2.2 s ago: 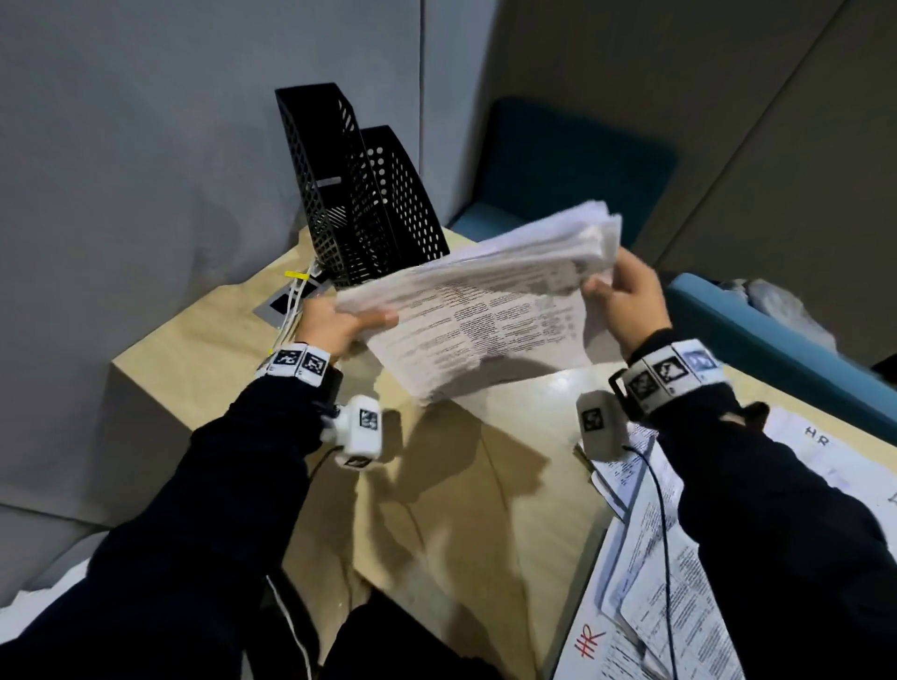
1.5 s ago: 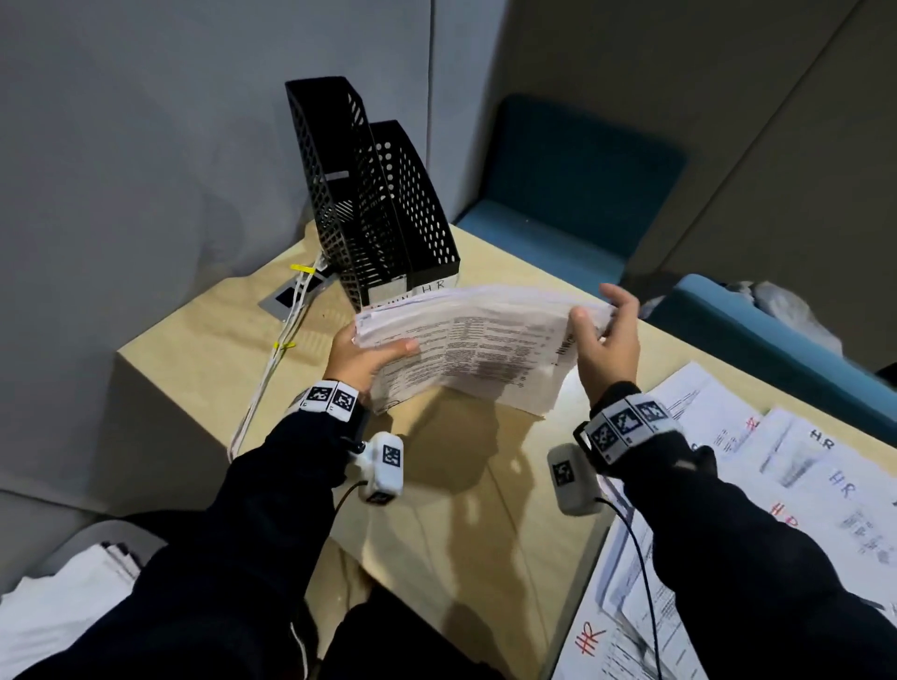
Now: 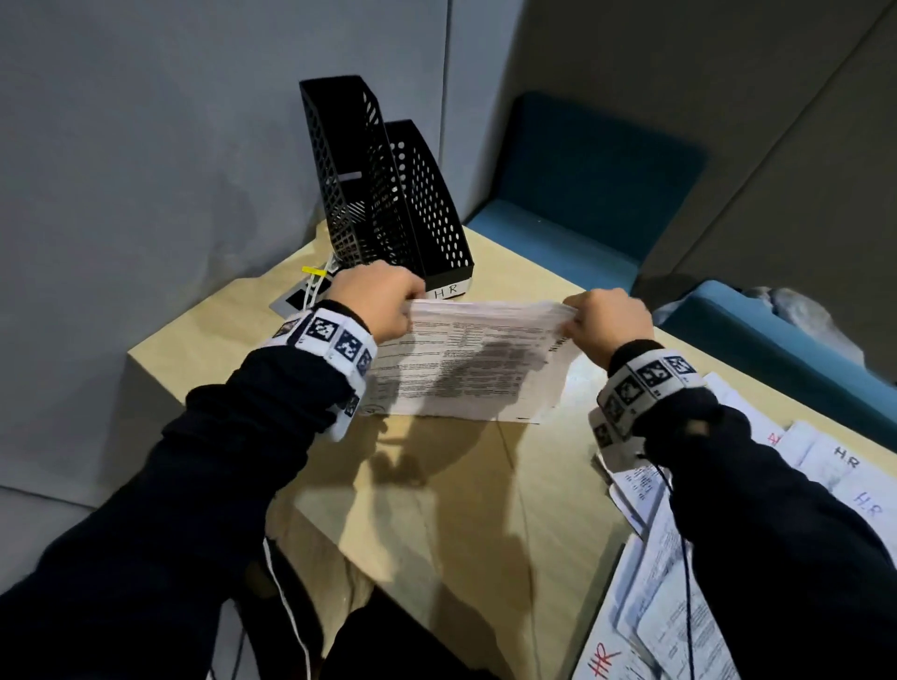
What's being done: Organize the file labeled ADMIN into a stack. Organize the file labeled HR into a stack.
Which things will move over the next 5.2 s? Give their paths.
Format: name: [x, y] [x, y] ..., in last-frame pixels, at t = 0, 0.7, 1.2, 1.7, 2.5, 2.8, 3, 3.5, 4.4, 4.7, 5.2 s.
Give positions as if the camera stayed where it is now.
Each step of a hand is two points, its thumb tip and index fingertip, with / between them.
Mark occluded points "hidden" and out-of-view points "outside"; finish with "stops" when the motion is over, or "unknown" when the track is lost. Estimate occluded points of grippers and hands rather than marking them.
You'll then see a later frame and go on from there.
stack of ADMIN papers: [462, 359] [514, 326] [492, 370] [507, 336] [509, 323] [510, 326] [509, 326] [502, 322] [472, 407] [471, 409] [455, 406]
left hand: [409, 313]/[418, 310] [468, 323]/[440, 295] [461, 312]/[431, 284] [450, 298]/[446, 270] [454, 298]/[439, 269] [466, 317]/[446, 289] [460, 313]/[449, 292] [433, 299]/[438, 283] [413, 391]/[411, 386] [416, 382]/[399, 363] [592, 438]/[578, 416]
right hand: [572, 324]/[567, 327] [580, 336]/[592, 307] [561, 329]/[554, 308] [577, 292]/[579, 282] [557, 306]/[581, 292] [564, 325]/[589, 302] [565, 341]/[585, 310] [568, 347]/[578, 312] [530, 442]/[520, 440] [532, 444]/[540, 440] [731, 509]/[735, 497]

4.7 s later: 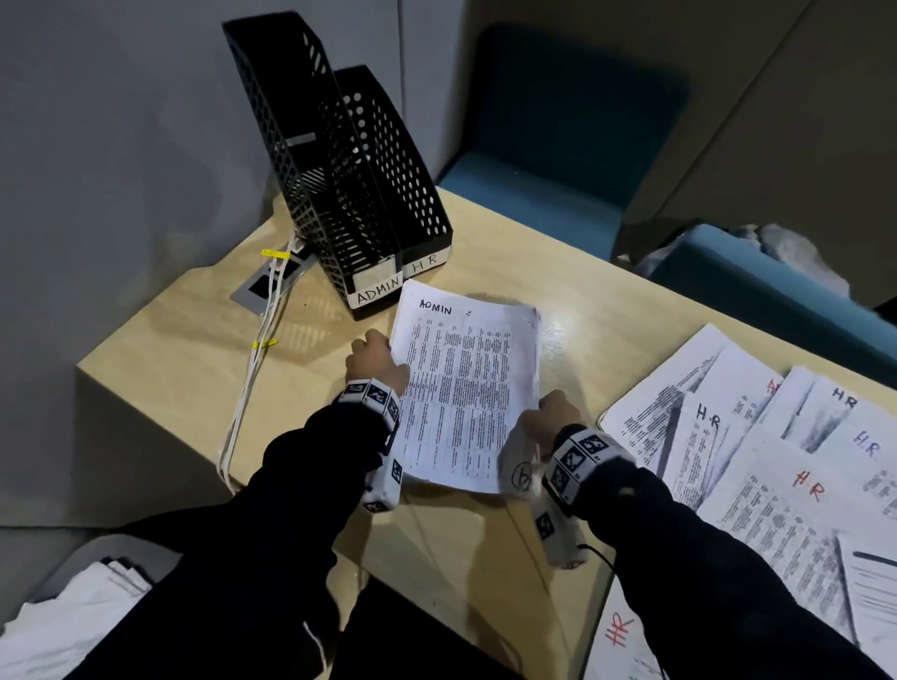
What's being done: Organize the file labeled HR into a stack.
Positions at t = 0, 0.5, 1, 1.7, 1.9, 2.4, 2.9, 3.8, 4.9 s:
stack of HR papers: hidden outside outside outside outside [838, 574] [792, 542] [706, 527] [633, 498]
left hand: [403, 367]/[381, 347] [593, 409]/[577, 386] [707, 498]/[635, 455] [650, 449]/[618, 439] [638, 437]/[609, 423] [790, 512]/[754, 524] [755, 505]/[753, 512] [763, 522]/[710, 503] [623, 485]/[597, 463]
right hand: [531, 419]/[539, 413] [739, 467]/[742, 454] [805, 574]/[871, 534] [746, 510]/[792, 459] [769, 510]/[796, 457] unknown

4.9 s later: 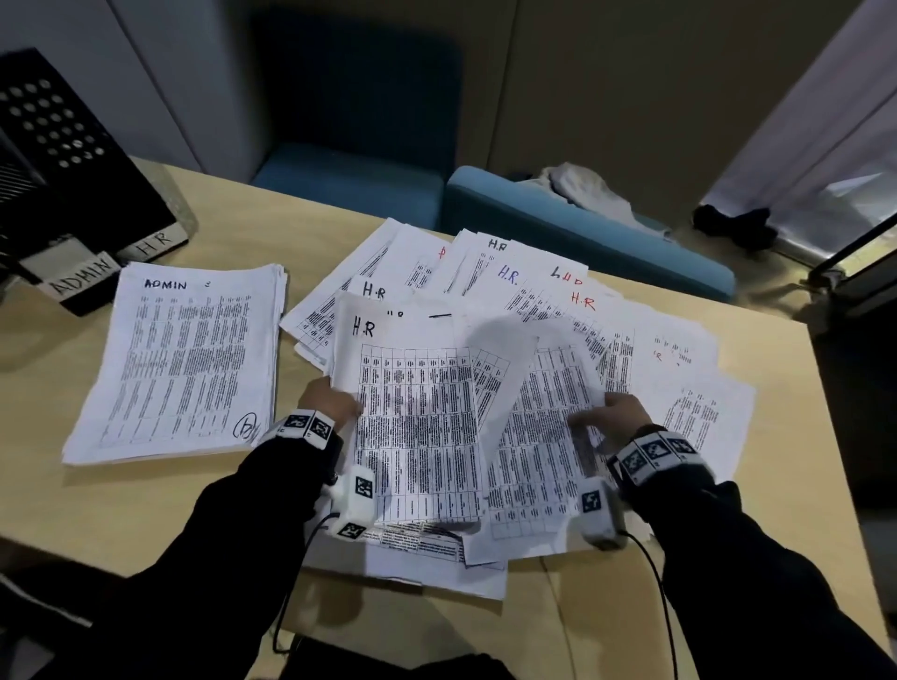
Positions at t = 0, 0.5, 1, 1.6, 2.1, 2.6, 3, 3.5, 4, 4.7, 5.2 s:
stack of HR papers: [421, 428] [419, 424] [399, 411] [301, 387] [284, 420] [317, 410] [353, 404] [419, 428] [408, 417] [282, 386] [280, 392]
bunch of HR sheets with blue and black headings: [547, 421] [543, 387] [596, 314] [506, 302] [452, 434] [502, 317] [514, 317] [456, 433] hidden hidden hidden
bunch of HR sheets with black heading: hidden hidden hidden hidden hidden hidden hidden hidden hidden [428, 381] [448, 388]
left hand: [356, 410]/[341, 397] [357, 407]/[341, 393] [337, 393]/[314, 376] [245, 375]/[230, 365] [250, 402]/[239, 389] [274, 398]/[256, 386] [327, 388]/[305, 385] [337, 356]/[331, 382] [381, 424]/[346, 417] [232, 409]/[204, 408] [232, 413]/[210, 403]
right hand: [564, 426]/[577, 418] [553, 394]/[557, 391] [655, 341]/[653, 306] [569, 289]/[568, 285] [487, 410]/[501, 406] [542, 315]/[542, 304] [554, 310]/[549, 285] [509, 373]/[523, 364] [458, 357]/[483, 361] [499, 371]/[509, 370] [499, 367]/[513, 376]

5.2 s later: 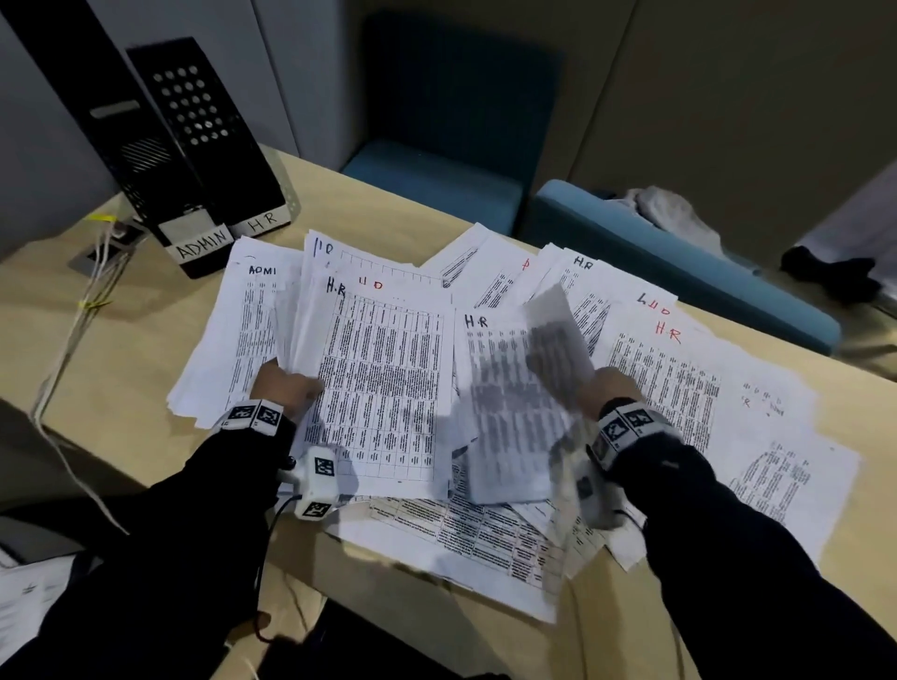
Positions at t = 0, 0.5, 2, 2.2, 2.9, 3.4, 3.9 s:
stack of HR papers: [376, 379] [375, 383] [416, 391] [462, 411] [433, 411] [408, 386] [457, 376]
bunch of HR sheets with black heading: [519, 400] [533, 427] [545, 320] [491, 405] hidden hidden hidden
bunch of HR sheets with red heading: [666, 386] [666, 386] [666, 386] [666, 386] [666, 386] [666, 386] [663, 415]
left hand: [318, 389]/[298, 377] [319, 390]/[292, 378] [381, 396]/[356, 379] [389, 380]/[378, 388] [392, 400]/[374, 393] [368, 371]/[339, 371] [424, 364]/[391, 354]
right hand: [576, 387]/[589, 398] [585, 422]/[600, 409] [610, 351]/[607, 341] [561, 425]/[573, 420] [533, 405]/[542, 359] [560, 412]/[565, 402] [708, 422]/[736, 431]

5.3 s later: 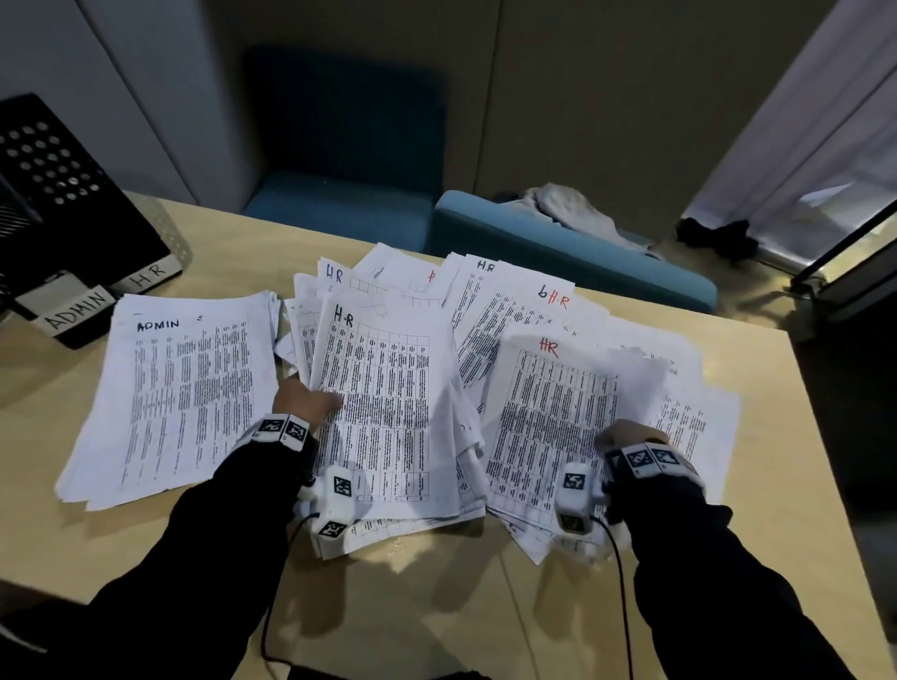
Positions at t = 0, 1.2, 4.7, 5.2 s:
stack of HR papers: [385, 407] [352, 424] [245, 422] [243, 422]
bunch of HR sheets with red heading: [561, 421] [493, 360] hidden hidden
left hand: [341, 400]/[304, 392] [301, 424]/[274, 410] [183, 430]/[158, 444] [182, 426]/[157, 442]
right hand: [599, 446]/[593, 432] [537, 376]/[542, 362] unknown

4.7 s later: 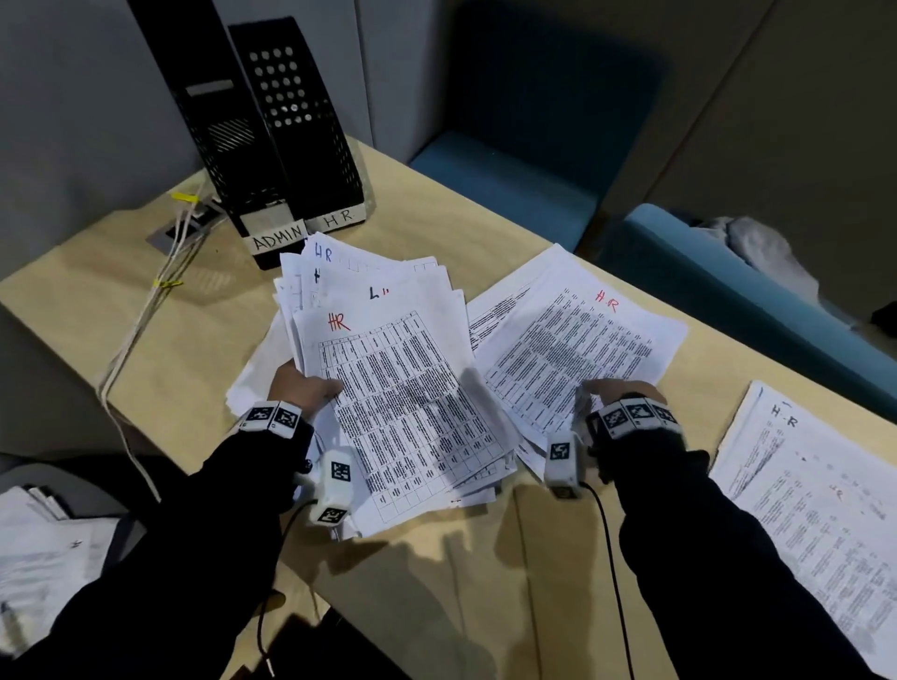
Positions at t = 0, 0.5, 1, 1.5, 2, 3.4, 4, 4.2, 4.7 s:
stack of HR papers: [395, 395] [393, 395] [425, 394] [538, 457] [538, 438] [668, 342] [667, 358] [646, 351] [641, 366]
bunch of HR sheets with red heading: hidden hidden [675, 305] [565, 461] hidden hidden hidden hidden hidden
left hand: [342, 384]/[321, 391] [342, 380]/[319, 388] [378, 372]/[360, 365] [475, 389]/[453, 392] [511, 431]/[450, 389] [617, 290]/[542, 268] [601, 316]/[585, 289] [613, 315]/[576, 284] [603, 331]/[589, 290]

